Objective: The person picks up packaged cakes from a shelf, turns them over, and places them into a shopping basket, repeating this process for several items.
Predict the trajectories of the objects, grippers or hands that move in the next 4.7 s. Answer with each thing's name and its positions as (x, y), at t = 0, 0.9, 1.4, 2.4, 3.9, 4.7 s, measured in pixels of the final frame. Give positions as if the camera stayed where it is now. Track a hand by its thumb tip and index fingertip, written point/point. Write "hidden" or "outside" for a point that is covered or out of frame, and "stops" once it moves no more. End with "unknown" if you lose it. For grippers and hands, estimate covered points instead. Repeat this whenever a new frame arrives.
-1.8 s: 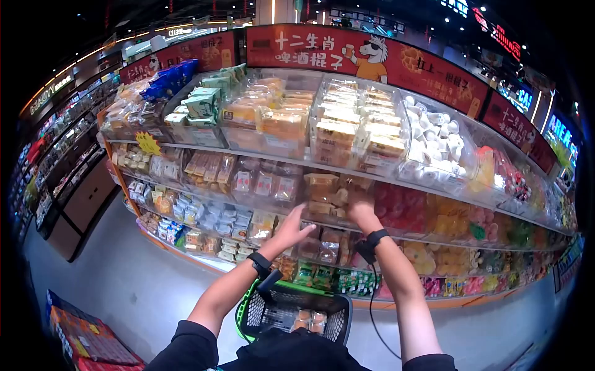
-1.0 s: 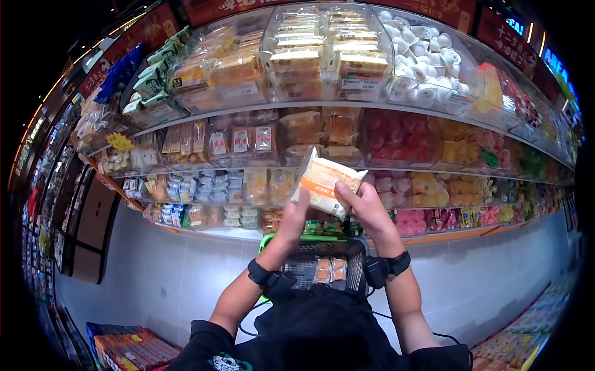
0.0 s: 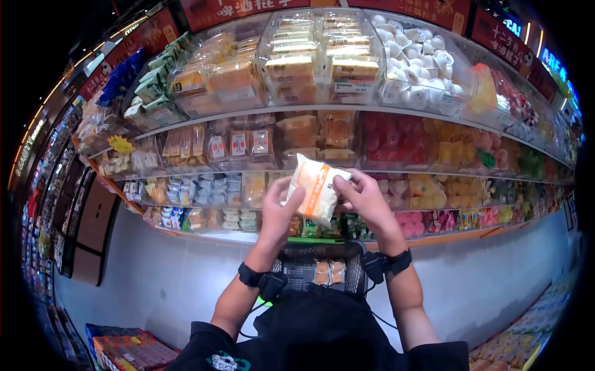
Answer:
packaged cake with orange-striped wrapper: (317, 190) (317, 186) (323, 196) (323, 205) (332, 261) (337, 283)
left hand: (301, 188)/(297, 179) (301, 182)/(312, 175) (297, 187)/(315, 184) (305, 215)/(320, 221) (325, 255)/(335, 260) (330, 281)/(330, 283)
right hand: (339, 176)/(333, 175) (351, 163)/(341, 155) (321, 185)/(335, 165) (342, 187)/(328, 189) (350, 253)/(339, 257) (345, 282)/(339, 289)

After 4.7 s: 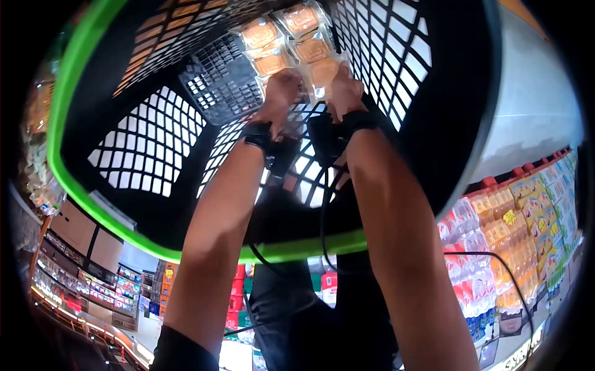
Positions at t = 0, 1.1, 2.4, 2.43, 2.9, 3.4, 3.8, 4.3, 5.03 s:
packaged cake with orange-striped wrapper: (324, 76) (315, 63) (321, 82) stops
left hand: (300, 72)/(302, 76) (305, 89)/(302, 83) unknown
right hand: (344, 63)/(334, 82) (307, 68)/(304, 57) unknown

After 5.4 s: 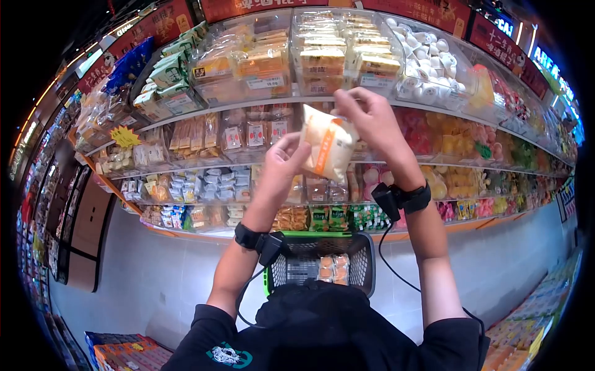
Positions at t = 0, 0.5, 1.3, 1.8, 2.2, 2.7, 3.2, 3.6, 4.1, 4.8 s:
packaged cake with orange-striped wrapper: (327, 145) (334, 129) (337, 164) (332, 207) (336, 241) (329, 268) (326, 258) stops
left hand: (308, 144)/(309, 136) (314, 149)/(295, 125) (316, 161)/(331, 160) (314, 192)/(319, 194) (322, 236)/(322, 238) (321, 269)/(324, 268) (325, 261)/(322, 257) (323, 253)/(320, 250) (317, 158)/(316, 156) (346, 153)/(333, 124)
right hand: (340, 97)/(337, 101) (337, 116)/(338, 115) (354, 146)/(339, 151) (342, 187)/(346, 180) (347, 237)/(348, 237) (333, 269)/(336, 265) (329, 261)/(330, 257) (335, 257)/(332, 256) (344, 164)/(345, 161) (348, 122)/(359, 111)

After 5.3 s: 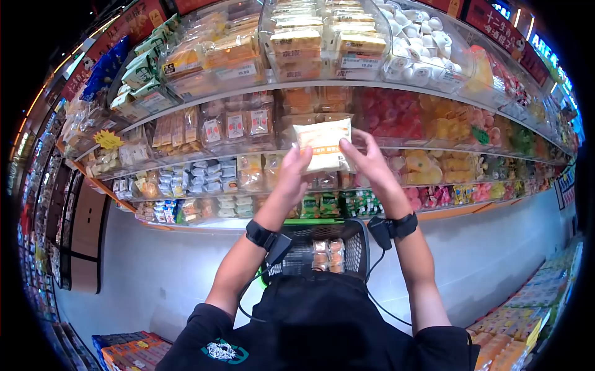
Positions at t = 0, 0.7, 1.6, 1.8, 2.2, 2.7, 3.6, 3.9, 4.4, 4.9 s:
packaged cake with orange-striped wrapper: (324, 146) (321, 165) (318, 204) (323, 215) (321, 251) (320, 258) stops
left hand: (310, 147)/(317, 140) (294, 150)/(315, 158) (317, 205)/(320, 199) (311, 203)/(319, 204) (316, 246)/(320, 248) (316, 257)/(315, 257) (311, 224)/(311, 223) (305, 150)/(302, 148) (296, 97)/(290, 87) (296, 114)/(288, 98)
right hand: (348, 137)/(348, 135) (341, 157)/(338, 166) (315, 219)/(327, 192) (323, 229)/(331, 199) (329, 250)/(331, 251) (324, 259)/(327, 259) (320, 241)/(320, 240) (332, 145)/(334, 140) (294, 94)/(303, 78) (320, 103)/(326, 101)

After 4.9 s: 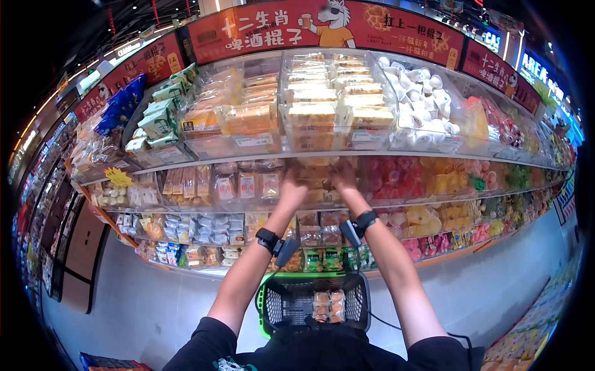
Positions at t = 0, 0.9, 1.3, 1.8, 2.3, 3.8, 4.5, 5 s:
packaged cake with orange-striped wrapper: (317, 173) (283, 254) (273, 270) (272, 266) (271, 263) (322, 197) (303, 222) (301, 224)
left hand: (306, 180)/(299, 163) (278, 250)/(273, 243) (253, 277)/(249, 274) unknown
right hand: (328, 168)/(333, 166) (524, 167)/(556, 135) unknown

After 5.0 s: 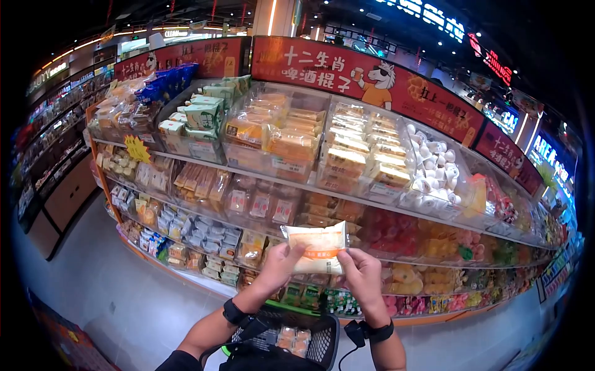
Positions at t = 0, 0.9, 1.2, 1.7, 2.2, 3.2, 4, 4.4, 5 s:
packaged cake with orange-striped wrapper: (316, 249) (327, 283) (317, 296) (300, 338) (287, 349) (282, 350) (283, 352) (283, 352) hidden
left hand: (303, 243)/(308, 251) (313, 270)/(319, 269) (303, 282)/(311, 286) (289, 333)/(289, 335) (282, 346)/(282, 348) (277, 351)/(276, 350) (294, 335)/(293, 335) (270, 330)/(269, 330) (334, 252)/(330, 237)
right hand: (342, 253)/(337, 255) (321, 283)/(336, 267) (321, 295)/(341, 285) (306, 335)/(304, 336) (290, 352)/(291, 353) (283, 354)/(284, 353) (310, 346)/(310, 348) (332, 355)/(328, 356) (358, 244)/(365, 240)

